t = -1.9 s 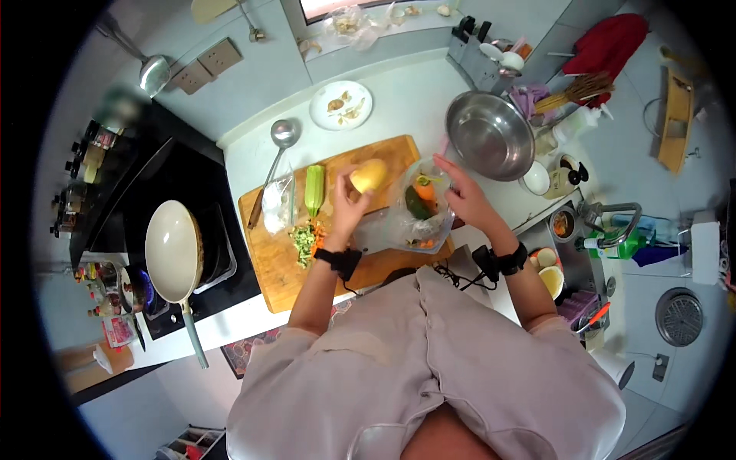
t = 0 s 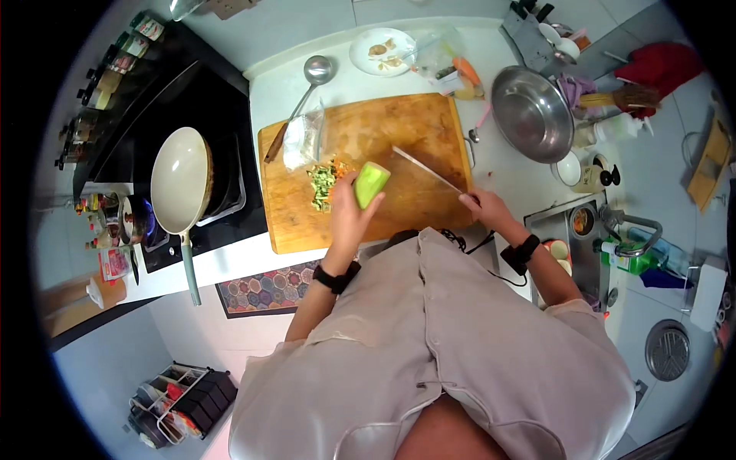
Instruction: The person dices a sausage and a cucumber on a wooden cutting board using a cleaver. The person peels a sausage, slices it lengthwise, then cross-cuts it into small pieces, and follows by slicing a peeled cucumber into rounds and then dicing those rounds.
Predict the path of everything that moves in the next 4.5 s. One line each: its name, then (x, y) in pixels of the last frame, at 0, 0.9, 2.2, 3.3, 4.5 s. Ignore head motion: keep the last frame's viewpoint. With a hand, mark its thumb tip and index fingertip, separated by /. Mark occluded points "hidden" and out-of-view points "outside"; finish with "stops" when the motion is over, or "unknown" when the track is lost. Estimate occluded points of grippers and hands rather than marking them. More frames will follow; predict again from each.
steel cleaver: (428, 171) (409, 175) (391, 183) (394, 168) (454, 216)
pale green peeled cucumber: (370, 184) (402, 176) (348, 142) (383, 170) (330, 152)
left hand: (381, 194)/(358, 174) (405, 186)/(390, 179) (346, 156)/(338, 137) (385, 183)/(372, 170) (430, 173)/(429, 169)
right hand: (463, 202)/(472, 200) (448, 206)/(463, 211) (440, 213)/(458, 206) (423, 193)/(439, 204) (490, 251)/(508, 247)

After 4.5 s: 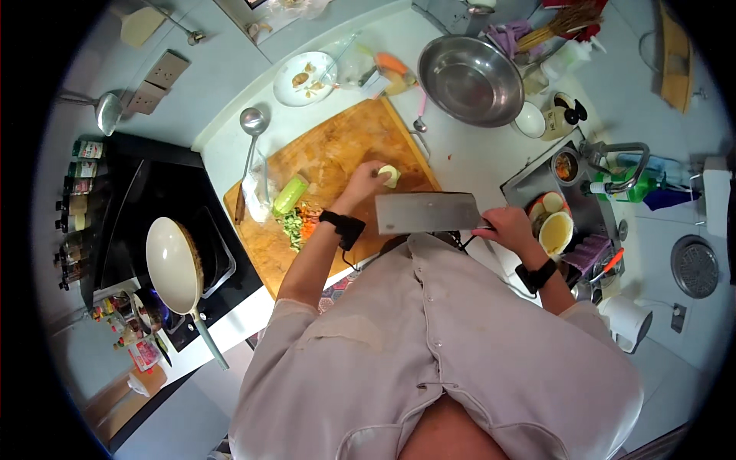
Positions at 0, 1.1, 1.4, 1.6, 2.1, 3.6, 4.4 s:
steel cleaver: (427, 213) (399, 195) (398, 203) (391, 204) (377, 197) (375, 201) (371, 204)
round cucumber slice: (389, 176) (370, 192) (361, 196) stops
left hand: (390, 178)/(389, 174) (376, 200)/(363, 184) (365, 205)/(357, 195) (364, 207)/(359, 196) (364, 208)/(359, 201) (362, 204)/(359, 204) (361, 210)/(359, 206)
right hand: (472, 236)/(490, 225) (436, 217)/(450, 225) (431, 226)/(444, 238) (426, 224)/(440, 236) (419, 214)/(437, 217) (412, 215)/(433, 216) (410, 219)/(430, 222)

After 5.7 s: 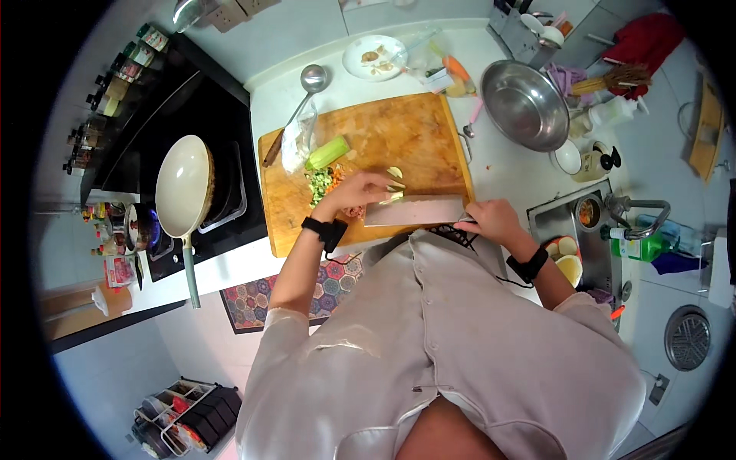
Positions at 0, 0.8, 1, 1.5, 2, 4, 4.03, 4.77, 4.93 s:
steel cleaver: (414, 212) (420, 216) (437, 203) (445, 179) (426, 175) (409, 168) (408, 167) (405, 170) (405, 176)
round cucumber slice: (394, 186) (396, 188) (388, 182) (392, 182) (396, 173) stops
left hand: (389, 193)/(389, 186) (390, 198)/(394, 194) (386, 192)/(395, 183) (384, 189)/(400, 168) (397, 184)/(385, 164) (399, 180)/(386, 170) (399, 180)/(386, 170) (393, 180)/(386, 172) (393, 182)/(386, 174)
right hand: (457, 226)/(478, 217) (462, 235)/(484, 227) (481, 231)/(498, 231) (480, 211)/(486, 225) (453, 202)/(460, 221) (436, 196)/(448, 209) (437, 196)/(448, 210) (435, 199)/(447, 214) (432, 205)/(444, 218)

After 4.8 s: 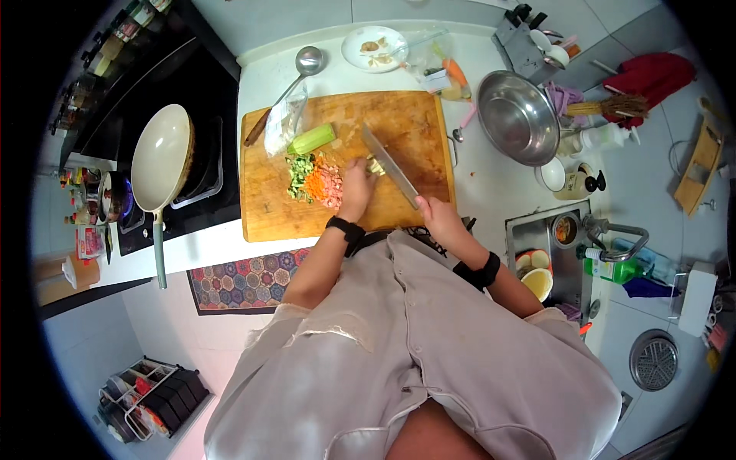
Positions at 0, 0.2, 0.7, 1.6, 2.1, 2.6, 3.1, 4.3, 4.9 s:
steel cleaver: (390, 166) (389, 172) (384, 169) (379, 169) (386, 168) (390, 203) (390, 202) (420, 175) (390, 167)
left hand: (375, 174)/(369, 165) (374, 176)/(368, 167) (371, 172)/(367, 166) (368, 170)/(367, 169) (360, 167)/(356, 166) (372, 190)/(379, 174) (377, 174)/(381, 178) (343, 176)/(342, 177) (372, 186)/(370, 191)
right hand: (417, 199)/(426, 215) (412, 204)/(423, 218) (412, 203)/(423, 216) (406, 200)/(417, 216) (423, 202)/(429, 215) (433, 223)/(457, 213) (435, 220)/(456, 207) (450, 214)/(457, 227) (418, 202)/(425, 216)

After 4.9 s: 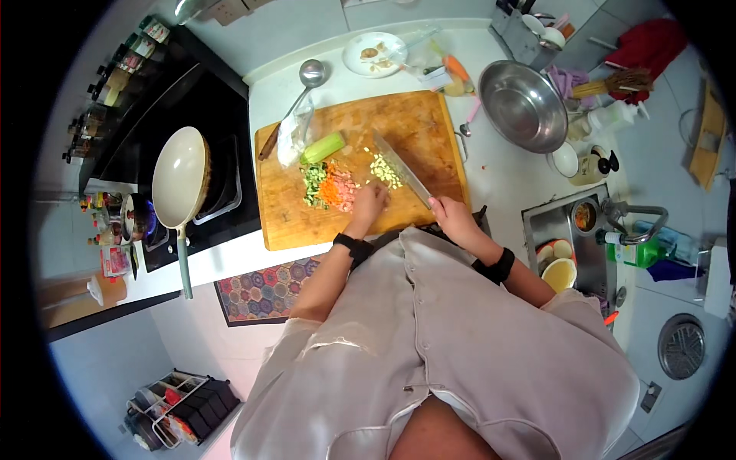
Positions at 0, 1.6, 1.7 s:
left hand: (386, 189)/(385, 193) (356, 175)/(349, 176) (354, 178)/(347, 180)

